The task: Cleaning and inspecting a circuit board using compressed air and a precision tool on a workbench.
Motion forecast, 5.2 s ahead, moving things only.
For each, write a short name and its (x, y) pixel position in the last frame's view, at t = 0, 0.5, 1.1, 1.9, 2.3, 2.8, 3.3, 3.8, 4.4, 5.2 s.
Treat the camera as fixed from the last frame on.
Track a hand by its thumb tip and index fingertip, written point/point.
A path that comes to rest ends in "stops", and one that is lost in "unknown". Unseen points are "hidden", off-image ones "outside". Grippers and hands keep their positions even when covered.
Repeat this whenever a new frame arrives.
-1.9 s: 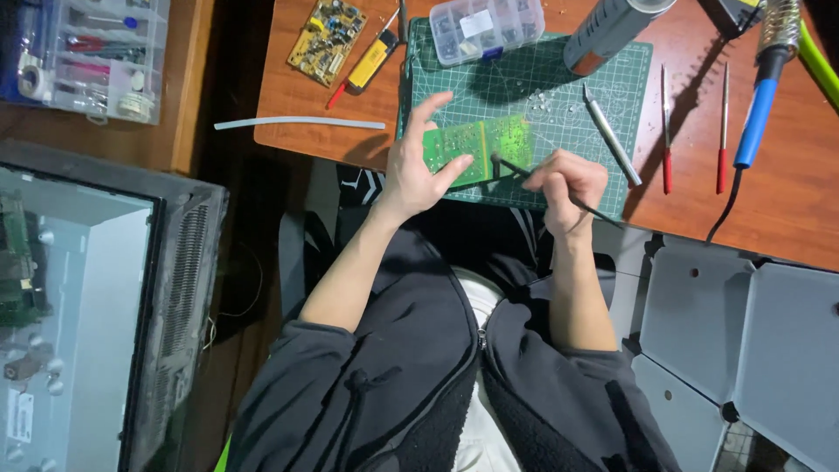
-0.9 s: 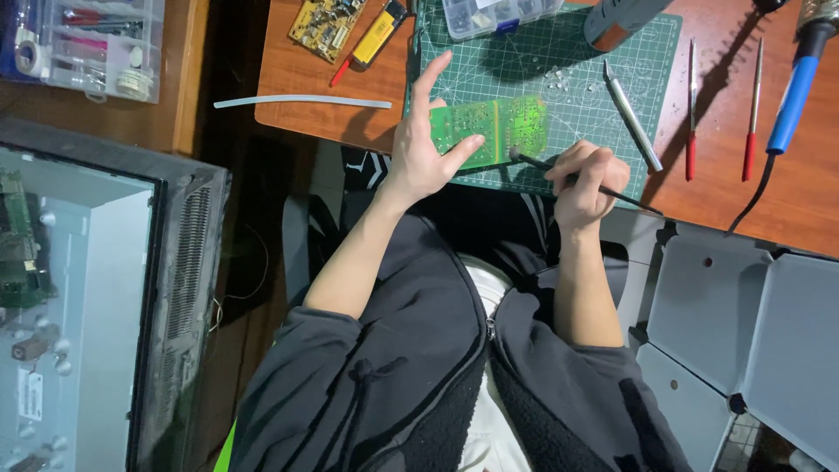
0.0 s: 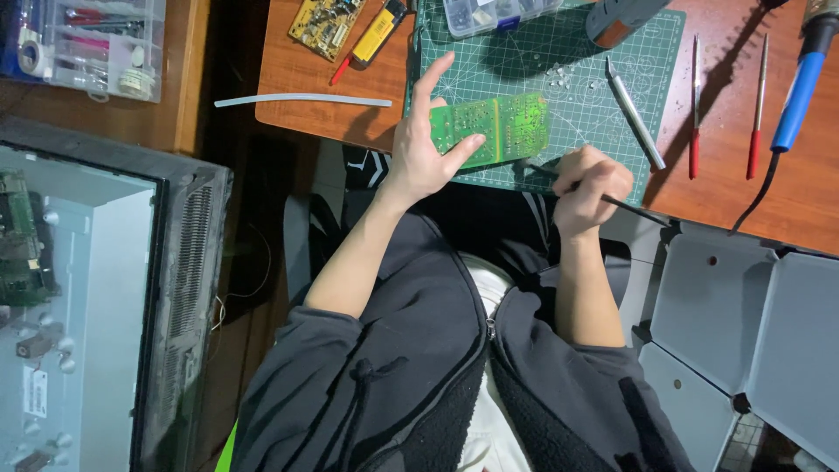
green circuit board: (489, 130) (489, 131) (493, 130) (496, 130) (494, 109) (509, 100) (507, 91) stops
thin black brush: (598, 194) (597, 194) (564, 170) (591, 193) (592, 192) (589, 186) (576, 178) (593, 164) (584, 158) (574, 151)
left hand: (484, 135)/(448, 61) (483, 136)/(453, 62) (484, 137)/(472, 80) (485, 137)/(476, 84) (483, 116)/(463, 70) (501, 103)/(491, 56) (501, 131)/(493, 92) (519, 142)/(512, 136) (511, 133)/(494, 141) (501, 144)/(485, 150)
right hand: (613, 165)/(557, 193) (618, 166)/(559, 190) (591, 189)/(541, 159) (612, 179)/(561, 191) (618, 173)/(557, 189) (611, 159)/(555, 185) (577, 150)/(545, 169) (608, 137)/(569, 156) (606, 133)/(573, 152) (580, 139)/(575, 149)

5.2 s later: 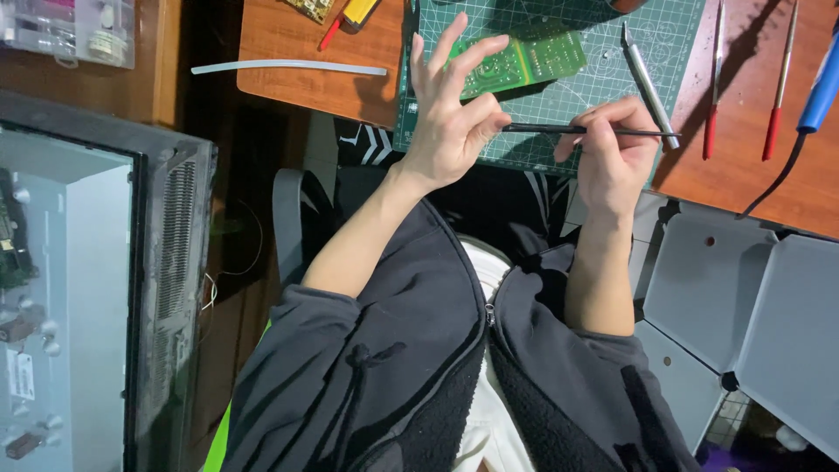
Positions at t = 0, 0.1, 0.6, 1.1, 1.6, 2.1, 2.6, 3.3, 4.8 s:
green circuit board: (519, 63) (519, 63) (519, 63) (519, 63) (516, 79) (522, 66) (477, 56) (487, 52) (451, 29)
thin black brush: (587, 130) (589, 131) (594, 130) (627, 117) (623, 105) (629, 103) (668, 86) (620, 79) (629, 56)
spray can with red straw: (628, 4) (628, 4) (628, 4) (628, 4) (628, 4) (628, 4) (628, 4) (628, 4) (654, 83)
left hand: (509, 121)/(491, 127) (507, 123)/(486, 129) (514, 119)/(507, 128) (464, 90)/(483, 86) (496, 110)/(484, 37) (512, 58)/(489, 73) (473, 80)/(455, 38) (482, 80)/(441, 14) (452, 63)/outside
right hand: (594, 116)/(587, 127) (603, 116)/(592, 127) (596, 120)/(593, 120) (647, 120)/(628, 114) (619, 104)/(614, 87) (613, 107)/(598, 97) (652, 112)/(659, 73) (644, 98)/(625, 72) (630, 98)/(748, 6)

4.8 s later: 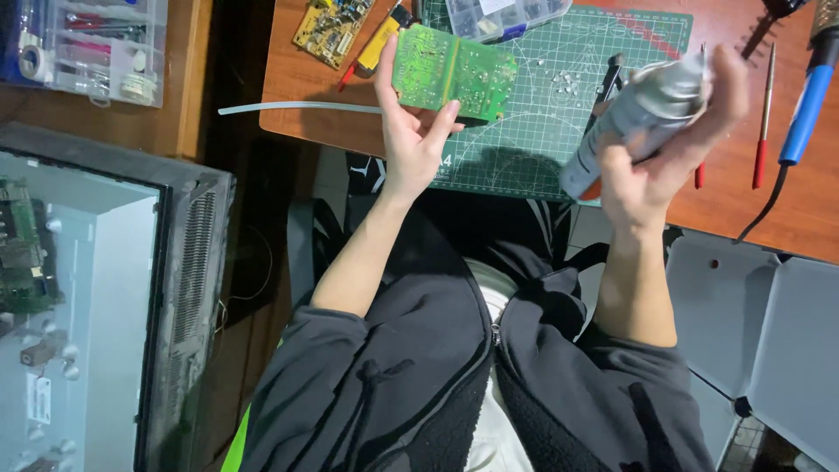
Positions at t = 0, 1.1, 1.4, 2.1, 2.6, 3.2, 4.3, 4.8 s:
spray can with red straw: (634, 126) (602, 149) (604, 149) (606, 144) (594, 145) (606, 156) (672, 140) (633, 82)
left hand: (455, 103)/(393, 47) (451, 104)/(389, 51) (453, 107)/(389, 51) (454, 105)/(390, 48) (453, 105)/(385, 49) (451, 103)/(385, 50) (444, 99)/(374, 49) (454, 105)/(408, 50)
right hand: (617, 136)/(711, 61) (567, 157)/(605, 112) (573, 158)/(610, 113) (575, 153)/(613, 106) (566, 154)/(603, 105) (578, 163)/(616, 115) (656, 125)/(753, 75) unknown

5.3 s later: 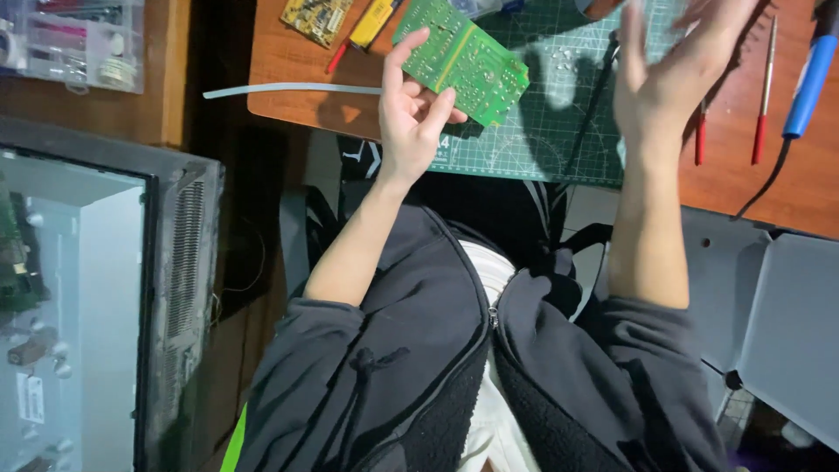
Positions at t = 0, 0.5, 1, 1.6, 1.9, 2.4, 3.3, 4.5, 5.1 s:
green circuit board: (460, 59) (464, 63) (462, 60) (464, 66) (468, 66) (469, 64) (475, 72) (468, 73) (469, 70)
thin black brush: (593, 105) (593, 105) (632, 120) (633, 133) (561, 170) (556, 165) (616, 125) (591, 129) (601, 128)
left hand: (452, 90)/(426, 39) (455, 91)/(428, 37) (452, 90)/(423, 36) (454, 93)/(411, 34) (457, 93)/(417, 30) (456, 91)/(419, 30) (463, 100)/(464, 64) (457, 98)/(476, 83) (461, 95)/(482, 63)
right hand: (632, 21)/(660, 1) (607, 83)/(619, 39) (637, 107)/(654, 71) (639, 101)/(647, 107) (604, 107)/(606, 90) (534, 137)/(557, 139) (595, 105)/(562, 103) (566, 111)/(544, 125) (569, 109)/(543, 118)

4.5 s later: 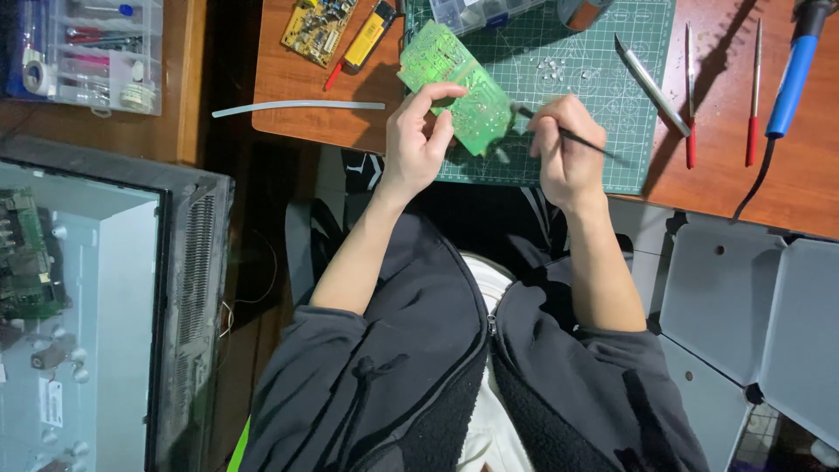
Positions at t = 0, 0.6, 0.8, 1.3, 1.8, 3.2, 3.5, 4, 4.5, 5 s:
green circuit board: (455, 87) (456, 83) (457, 85) (458, 90) (456, 97) (459, 68) stops
left hand: (446, 110)/(462, 95) (449, 107)/(468, 76) (454, 106)/(467, 74) (455, 111)/(455, 66) (480, 122)/(476, 88) (463, 116)/(440, 51) (467, 117)/(450, 57) (467, 117)/(454, 57) (466, 114)/(462, 65) (466, 113)/(460, 63)

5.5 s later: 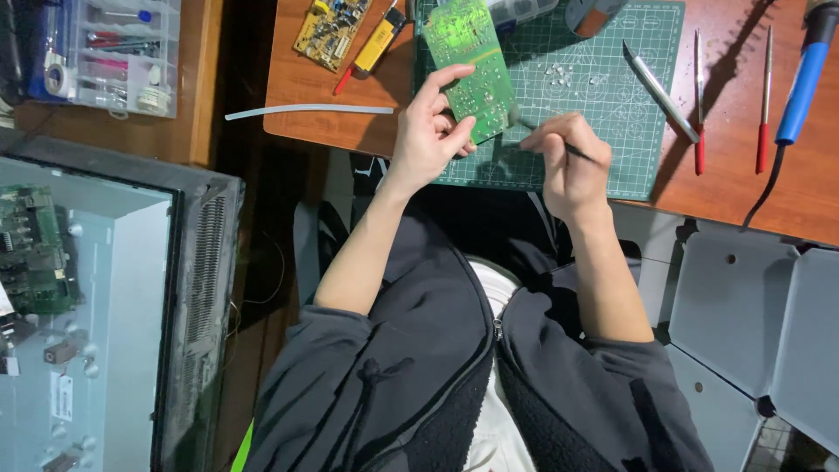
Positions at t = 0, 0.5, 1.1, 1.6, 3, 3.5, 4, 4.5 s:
green circuit board: (469, 68) (477, 70) (466, 72) (488, 72) (479, 68) stops
thin black brush: (562, 144) (567, 153) (559, 160) (570, 165) (566, 161) (564, 163) (574, 170) (578, 166)
left hand: (473, 118)/(470, 69) (474, 119)/(472, 71) (474, 118)/(469, 73) (479, 123)/(479, 82) (475, 120)/(484, 89) (474, 118)/(471, 65) (473, 120)/(474, 72) (472, 118)/(478, 84)
right hand: (555, 137)/(536, 148) (548, 144)/(535, 150) (542, 147)/(533, 152) (554, 163)/(540, 164) (563, 133)/(529, 147) stops

